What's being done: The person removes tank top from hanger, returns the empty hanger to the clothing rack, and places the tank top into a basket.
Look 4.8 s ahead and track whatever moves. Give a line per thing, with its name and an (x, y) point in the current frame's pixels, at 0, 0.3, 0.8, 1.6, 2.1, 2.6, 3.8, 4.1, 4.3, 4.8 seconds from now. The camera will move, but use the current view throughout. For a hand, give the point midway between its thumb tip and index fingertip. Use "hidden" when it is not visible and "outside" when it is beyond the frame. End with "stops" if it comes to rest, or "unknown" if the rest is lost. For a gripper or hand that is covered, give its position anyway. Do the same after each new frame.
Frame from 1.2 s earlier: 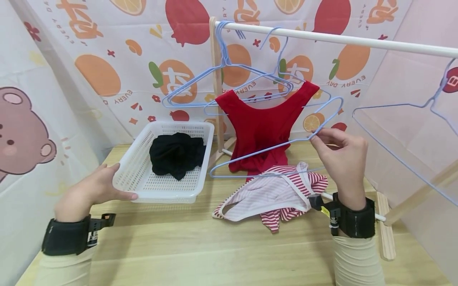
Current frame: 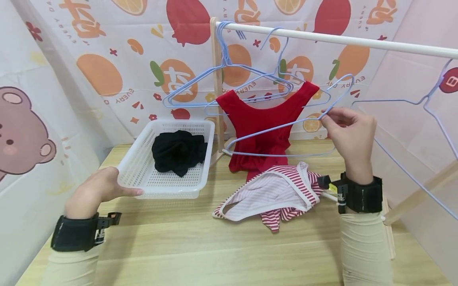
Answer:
blue wire hanger: (301, 135) (304, 125) (312, 112) (319, 92) (322, 97) (328, 110) (360, 113) (358, 115) (354, 117) (353, 118)
right hand: (312, 112) (313, 103) (318, 92) (329, 71) (332, 71) (328, 82) (355, 88) stops

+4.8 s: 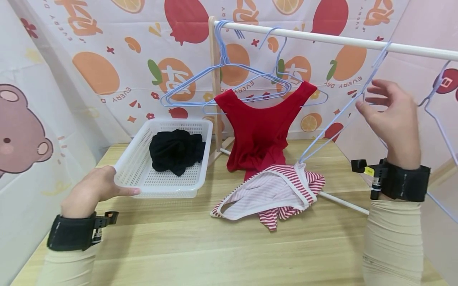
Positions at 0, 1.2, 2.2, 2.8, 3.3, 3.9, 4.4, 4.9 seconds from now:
red and white striped tank top: (273, 195) (273, 195) (271, 193) (267, 195) (266, 197) (264, 194) (262, 187) (261, 183)
right hand: (353, 90) (296, 160) (276, 172) (271, 182) (272, 186) (274, 180) (274, 174) (273, 170)

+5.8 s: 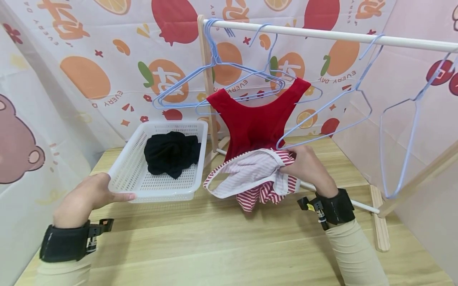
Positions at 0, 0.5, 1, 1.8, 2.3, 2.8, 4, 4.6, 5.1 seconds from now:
red and white striped tank top: (253, 177) (252, 173) (248, 168) (238, 156) (226, 154) (215, 153) (201, 152) (194, 150) (185, 151)
right hand: (267, 161) (266, 161) (263, 154) (254, 143) (241, 139) (228, 137) (215, 134) (205, 132) (192, 131)

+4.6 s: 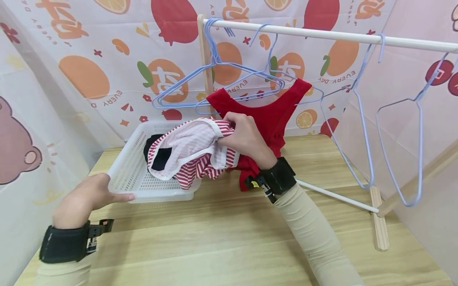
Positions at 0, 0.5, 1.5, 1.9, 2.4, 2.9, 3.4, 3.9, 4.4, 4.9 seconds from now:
red and white striped tank top: (194, 150) (185, 151) (164, 156) (161, 160) (163, 166) (164, 169) (164, 172) (162, 175) stops
right hand: (205, 132) (192, 131) (165, 133) (161, 137) (161, 145) (156, 151) (150, 160) (148, 166) (153, 173) (155, 179)

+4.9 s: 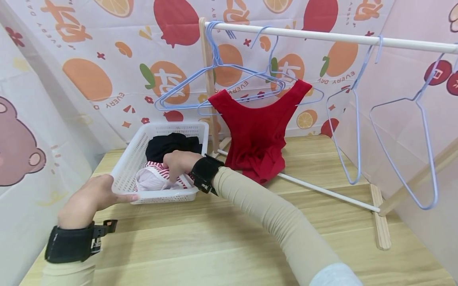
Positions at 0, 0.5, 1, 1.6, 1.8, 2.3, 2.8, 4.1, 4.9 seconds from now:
right hand: (158, 179) (155, 178) (156, 163) (159, 164) (162, 163) (175, 157) (201, 128) (258, 77) (250, 72)

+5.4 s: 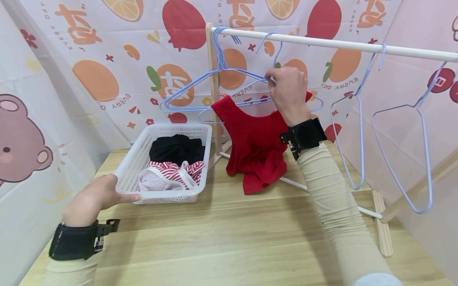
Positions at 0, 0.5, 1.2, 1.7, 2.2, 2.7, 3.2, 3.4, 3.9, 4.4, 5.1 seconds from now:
red tank top: (257, 141) (257, 138) (257, 131) (254, 145) (255, 156) (256, 160) (258, 165) (259, 166) (263, 168) stops
blue wire hanger: (265, 95) (265, 89) (270, 81) (265, 105) (266, 119) (267, 132) (266, 146) (266, 151) (270, 162) (271, 166) (271, 167)
left hand: (116, 196) (116, 195) (116, 196) (115, 196) (116, 196) (117, 194) (116, 196) (116, 195) (116, 195) (117, 195) (122, 183)
right hand: (254, 75) (255, 66) (267, 55) (259, 83) (262, 98) (265, 113) (264, 128) (265, 135) (271, 150) (274, 156) (273, 157)

